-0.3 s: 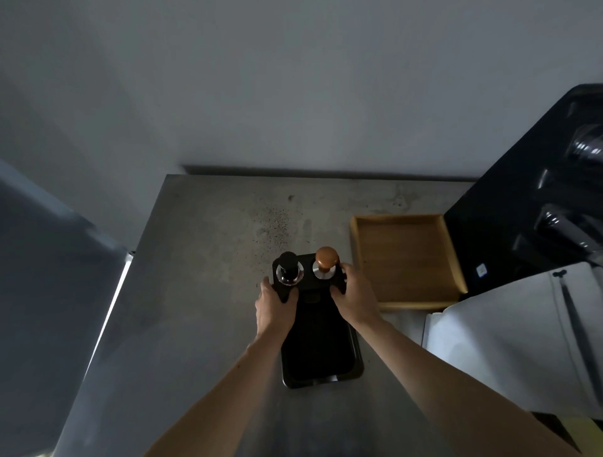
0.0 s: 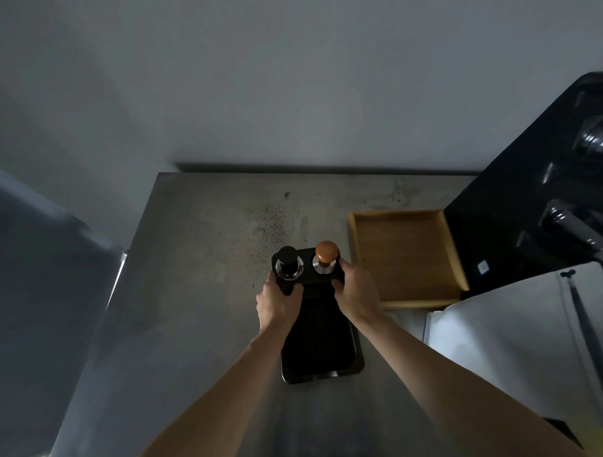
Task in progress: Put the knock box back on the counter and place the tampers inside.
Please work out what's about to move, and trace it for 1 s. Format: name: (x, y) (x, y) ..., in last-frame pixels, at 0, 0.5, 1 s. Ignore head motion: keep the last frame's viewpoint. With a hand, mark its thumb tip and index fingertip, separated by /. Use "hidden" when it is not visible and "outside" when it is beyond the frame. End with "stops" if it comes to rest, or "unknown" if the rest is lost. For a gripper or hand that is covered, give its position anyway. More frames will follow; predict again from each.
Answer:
black knock box with two tampers: (318, 314) (326, 274) (330, 262)
left hand: (297, 286)/(287, 277) (307, 242)/(303, 243) (317, 244)/(300, 227)
right hand: (334, 278)/(332, 267) (346, 245)/(347, 236) (353, 239)/(351, 232)

